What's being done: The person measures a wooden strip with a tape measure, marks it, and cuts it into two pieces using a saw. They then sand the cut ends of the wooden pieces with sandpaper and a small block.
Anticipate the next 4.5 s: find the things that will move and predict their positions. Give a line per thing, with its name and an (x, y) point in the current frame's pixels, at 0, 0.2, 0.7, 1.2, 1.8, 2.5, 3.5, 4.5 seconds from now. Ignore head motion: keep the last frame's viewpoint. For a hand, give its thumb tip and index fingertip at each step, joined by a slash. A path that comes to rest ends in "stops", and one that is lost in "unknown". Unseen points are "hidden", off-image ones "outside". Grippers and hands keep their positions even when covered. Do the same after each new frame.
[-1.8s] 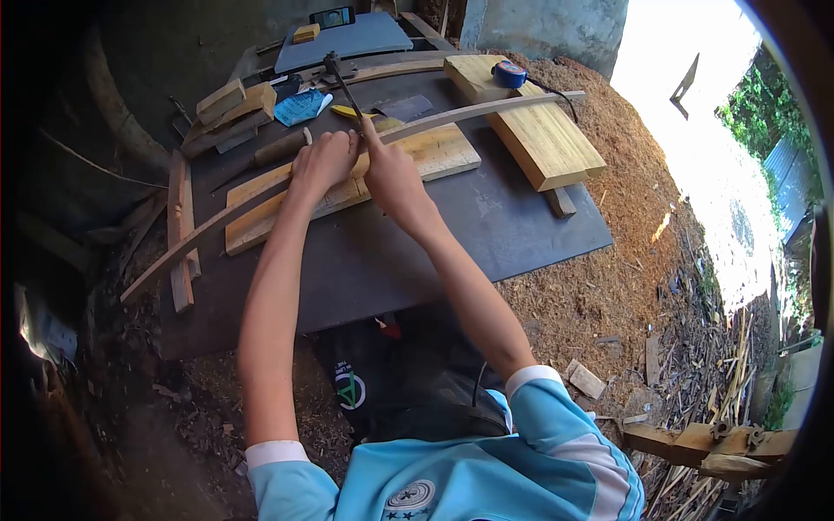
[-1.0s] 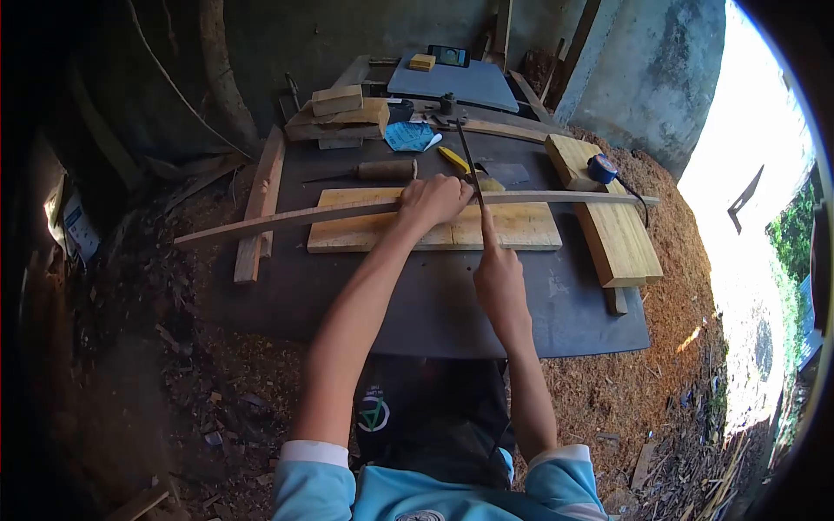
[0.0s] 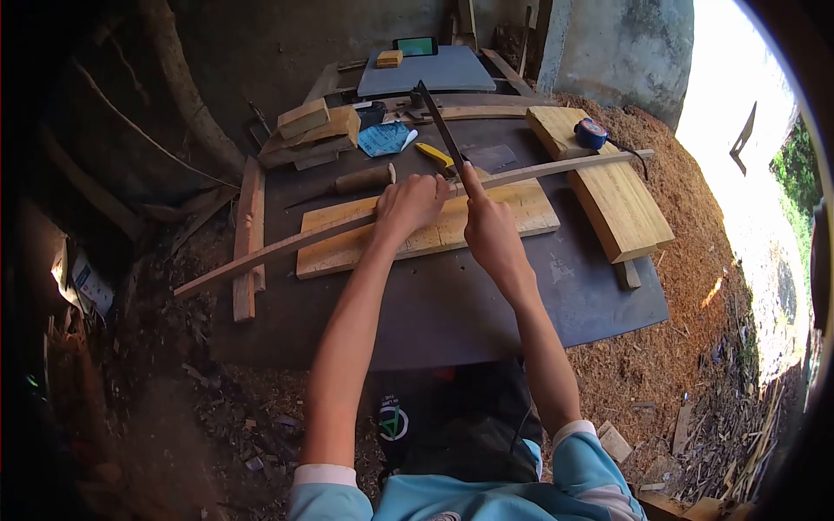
thin dark saw blade: (443, 130) (435, 133) (525, 248) (440, 131) (437, 126) (433, 126) (436, 135) (447, 166)
right hand: (477, 213)/(471, 165) (468, 206)/(461, 164) (540, 374)/(555, 314) (473, 210)/(464, 163) (464, 195)/(465, 157) (463, 211)/(462, 159) (472, 224)/(468, 172) (478, 261)/(471, 200)

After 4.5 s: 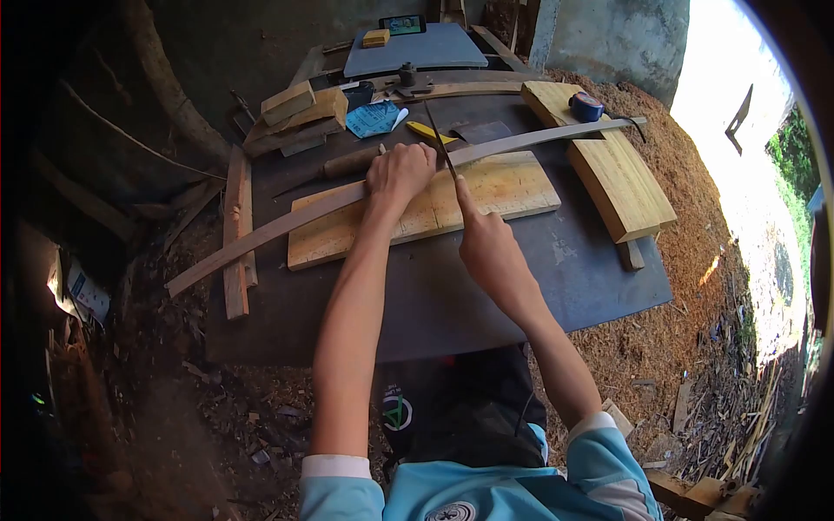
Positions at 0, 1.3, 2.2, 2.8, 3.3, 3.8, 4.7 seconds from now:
long thin wooden strip: (412, 172) (429, 182) (418, 186) stops
thin dark saw blade: (442, 145) (511, 217) (431, 118) (432, 132) (454, 169) (431, 126) (456, 166)
left hand: (425, 144)/(413, 166) (440, 169)/(426, 181) (446, 173)/(431, 182) (439, 165)/(424, 187) stops
right hand: (478, 243)/(469, 179) (537, 315)/(559, 262) (472, 219)/(467, 161) (480, 233)/(471, 171) (490, 264)/(480, 202) (474, 221)/(465, 162) (490, 268)/(486, 209)

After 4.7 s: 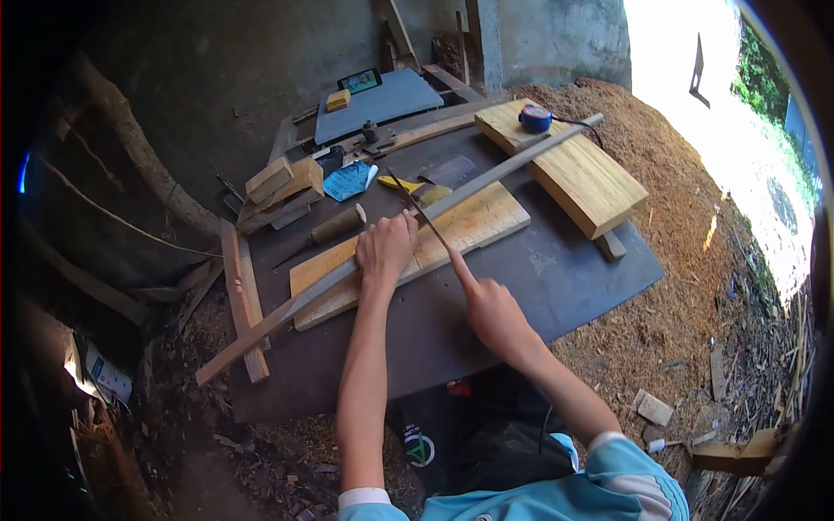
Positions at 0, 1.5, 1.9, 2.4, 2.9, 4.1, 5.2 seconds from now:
long thin wooden strip: (397, 233) (393, 232) (390, 227) (389, 228) (388, 226) stops
thin dark saw blade: (420, 211) (420, 199) (401, 174) (403, 186) (423, 210) (448, 201) (383, 165)
left hand: (405, 213)/(398, 234) (414, 225)/(406, 216) (413, 219)/(405, 211) (411, 220)/(400, 218) (411, 218)/(397, 217) (409, 214)/(402, 214) (399, 197)/(389, 217)
right hand: (471, 295)/(455, 242) (475, 279)/(461, 230) (457, 248)/(438, 203) (457, 272)/(442, 218) (475, 293)/(457, 238) (508, 310)/(494, 249) (435, 232)/(417, 189)

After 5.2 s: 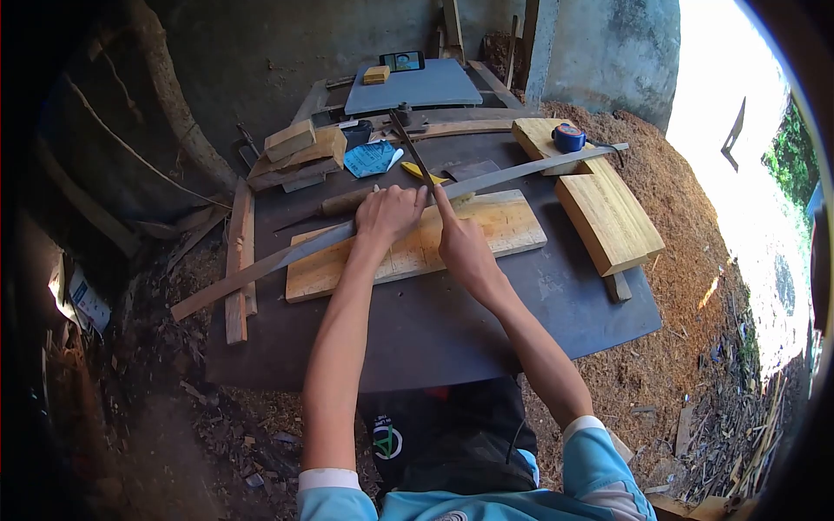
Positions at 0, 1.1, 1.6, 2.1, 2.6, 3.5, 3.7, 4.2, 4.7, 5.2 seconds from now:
thin dark saw blade: (414, 152) (415, 170) (434, 203) (421, 173) (428, 186) (414, 163) (414, 165) (466, 232) (423, 157) (414, 140)
right hand: (451, 233)/(443, 185) (461, 266)/(449, 210) (473, 295)/(462, 240) (464, 270)/(456, 213) (470, 280)/(461, 225) (461, 257)/(451, 202) (458, 245)/(446, 192) (518, 337)/(513, 281) (461, 242)/(456, 193) (446, 223)/(442, 170)

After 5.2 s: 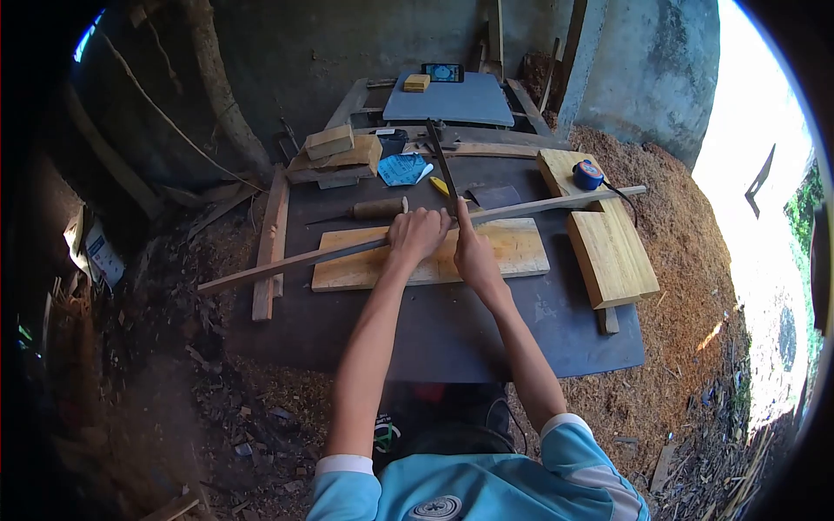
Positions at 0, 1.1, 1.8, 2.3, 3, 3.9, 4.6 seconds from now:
thin dark saw blade: (444, 165) (443, 179) (476, 274) (482, 280) (454, 208) (456, 220) (458, 213)
left hand: (444, 212)/(430, 230) (442, 210)/(431, 228) (447, 213)/(445, 214) (449, 213)/(440, 225) (442, 205)/(430, 222) (437, 202)/(427, 219) (437, 198)/(428, 215)
right hand: (462, 243)/(465, 196) (468, 265)/(465, 216) (500, 352)/(499, 323) (511, 339)/(493, 324) (484, 293)/(484, 249) (485, 313)/(477, 262) (500, 291)/(489, 241)

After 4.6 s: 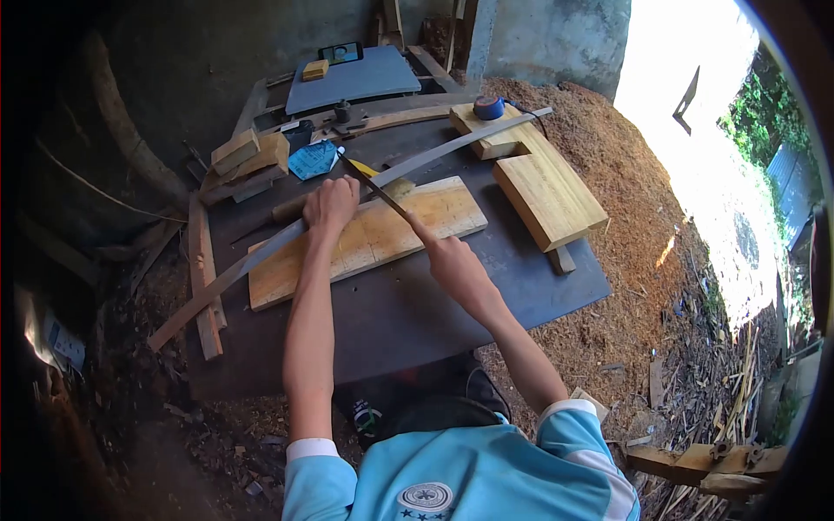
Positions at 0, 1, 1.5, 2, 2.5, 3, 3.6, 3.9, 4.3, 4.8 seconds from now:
long thin wooden strip: (344, 201) (350, 208) (348, 208) stops
thin dark saw blade: (377, 189) (351, 164) (433, 239) (378, 204) (389, 228) (430, 164) (342, 157) (350, 169) (349, 164) (352, 171)
right hand: (440, 258)/(416, 210) (394, 229)/(384, 186) (487, 342)/(477, 285) (429, 287)/(412, 237) (445, 320)/(426, 271) (569, 191)/(502, 165) (380, 207)/(368, 170) (403, 253)/(388, 205) (397, 244)/(383, 193) (398, 244)/(382, 193)

